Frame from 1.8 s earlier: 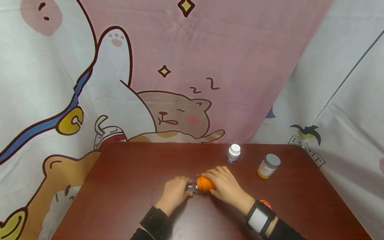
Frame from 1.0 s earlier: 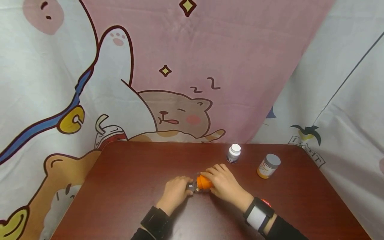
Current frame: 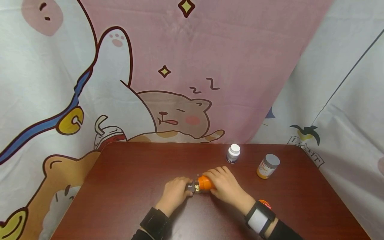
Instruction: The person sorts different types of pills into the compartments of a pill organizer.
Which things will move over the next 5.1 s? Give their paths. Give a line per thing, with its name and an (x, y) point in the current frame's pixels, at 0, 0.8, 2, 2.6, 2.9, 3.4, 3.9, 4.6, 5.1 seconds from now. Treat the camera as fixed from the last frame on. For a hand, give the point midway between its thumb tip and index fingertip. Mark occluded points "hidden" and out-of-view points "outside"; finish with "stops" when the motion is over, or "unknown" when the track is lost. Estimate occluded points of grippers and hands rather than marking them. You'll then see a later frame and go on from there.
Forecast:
orange pill bottle: (206, 183) (213, 201) (212, 213) stops
orange bottle cap: (265, 204) (265, 204) (265, 204) (261, 208) (253, 203) (233, 196) (218, 208) stops
left hand: (191, 191) (191, 190) (206, 213) (213, 217) stops
right hand: (206, 184) (210, 201) (246, 212) (257, 212) (249, 202) (231, 200) (215, 208) (215, 211) (210, 211)

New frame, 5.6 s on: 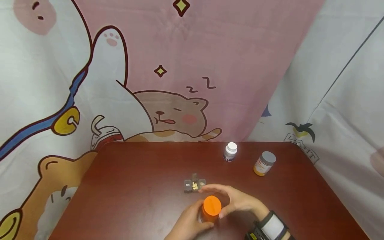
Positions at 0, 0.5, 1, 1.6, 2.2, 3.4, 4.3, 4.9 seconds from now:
right hand: (210, 204) (207, 210) (212, 209) (210, 205) (209, 210) (209, 211) (211, 205) (206, 210)

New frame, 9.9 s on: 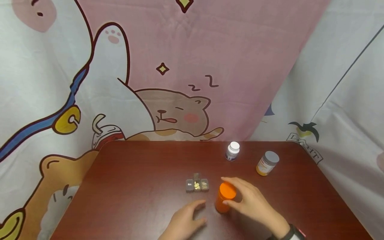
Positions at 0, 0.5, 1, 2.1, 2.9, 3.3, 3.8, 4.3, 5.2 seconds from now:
orange pill bottle: (224, 199) (246, 165) (249, 164) (252, 161) stops
orange bottle cap: (227, 191) (249, 156) (252, 155) stops
gray pill organizer: (197, 185) (197, 185) (197, 185) (196, 186) (194, 186) (193, 185) (190, 185) stops
left hand: (206, 214) (198, 212) (197, 209) (187, 189) (190, 189) (190, 189) (187, 188) (188, 187) (190, 190)
right hand: (223, 192) (245, 159) (249, 156) (197, 181) (196, 194) (197, 196) (193, 192) (189, 189) (190, 192)

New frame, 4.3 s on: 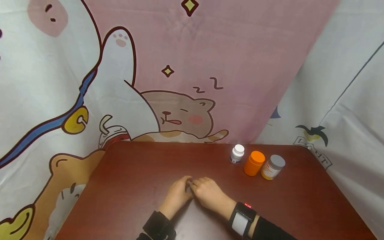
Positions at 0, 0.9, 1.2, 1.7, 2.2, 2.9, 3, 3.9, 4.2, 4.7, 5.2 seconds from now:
gray pill organizer: (190, 187) (192, 188) (191, 188) (194, 189) (201, 189) stops
white pill bottle: (237, 154) (237, 154) (237, 154) (237, 154) (237, 154) (233, 155) (234, 156) (231, 166) (224, 191) (210, 223) (209, 224)
left hand: (192, 188) (194, 192) (193, 192) (192, 191) (192, 190) (182, 196) (181, 197) (183, 200) (192, 207) (210, 226) (211, 228)
right hand: (192, 191) (193, 194) (193, 194) (192, 188) (194, 176) (228, 152) (233, 150) (232, 159) (223, 186) (207, 223) (206, 225)

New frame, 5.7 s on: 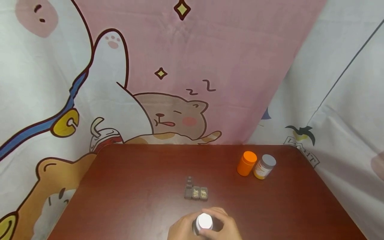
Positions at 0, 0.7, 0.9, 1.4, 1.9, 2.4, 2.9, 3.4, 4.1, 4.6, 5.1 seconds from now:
right hand: (201, 224) (201, 226) (201, 228) (200, 227) (211, 226) (200, 228) (202, 228) (207, 229) (198, 231) (208, 227) (204, 228)

